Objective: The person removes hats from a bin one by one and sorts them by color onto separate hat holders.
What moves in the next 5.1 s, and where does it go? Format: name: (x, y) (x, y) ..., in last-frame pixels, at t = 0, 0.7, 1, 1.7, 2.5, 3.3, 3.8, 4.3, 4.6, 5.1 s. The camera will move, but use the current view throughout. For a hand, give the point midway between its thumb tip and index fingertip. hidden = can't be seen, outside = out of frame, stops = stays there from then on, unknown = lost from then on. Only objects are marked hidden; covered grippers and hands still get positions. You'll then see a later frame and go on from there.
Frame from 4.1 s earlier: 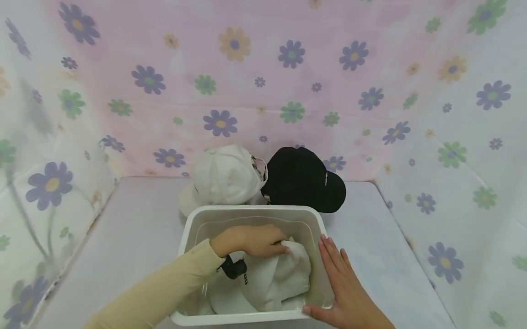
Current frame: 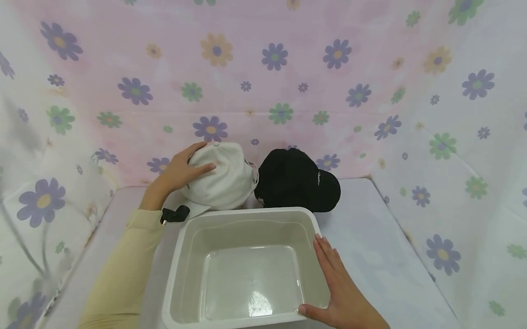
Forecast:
left hand: (205, 152) (165, 182) (156, 192) (165, 196) (164, 191) (169, 181) (172, 190) (170, 186) (175, 192) (173, 195)
right hand: (300, 272) (300, 271) (294, 263) (228, 172) (235, 164) (228, 153) (223, 162) (223, 162) (225, 166) (224, 173)

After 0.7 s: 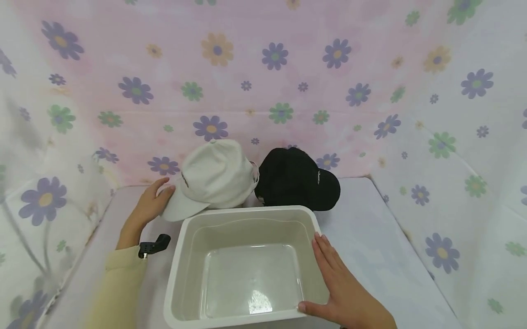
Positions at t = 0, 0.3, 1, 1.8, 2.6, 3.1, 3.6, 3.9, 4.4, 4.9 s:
left hand: (166, 181) (157, 191) (165, 195) (165, 190) (169, 180) (172, 189) (171, 185) (175, 191) stops
right hand: (300, 269) (294, 261) (229, 171) (235, 163) (228, 152) (224, 162) (223, 161) (225, 165) (224, 172) (228, 178)

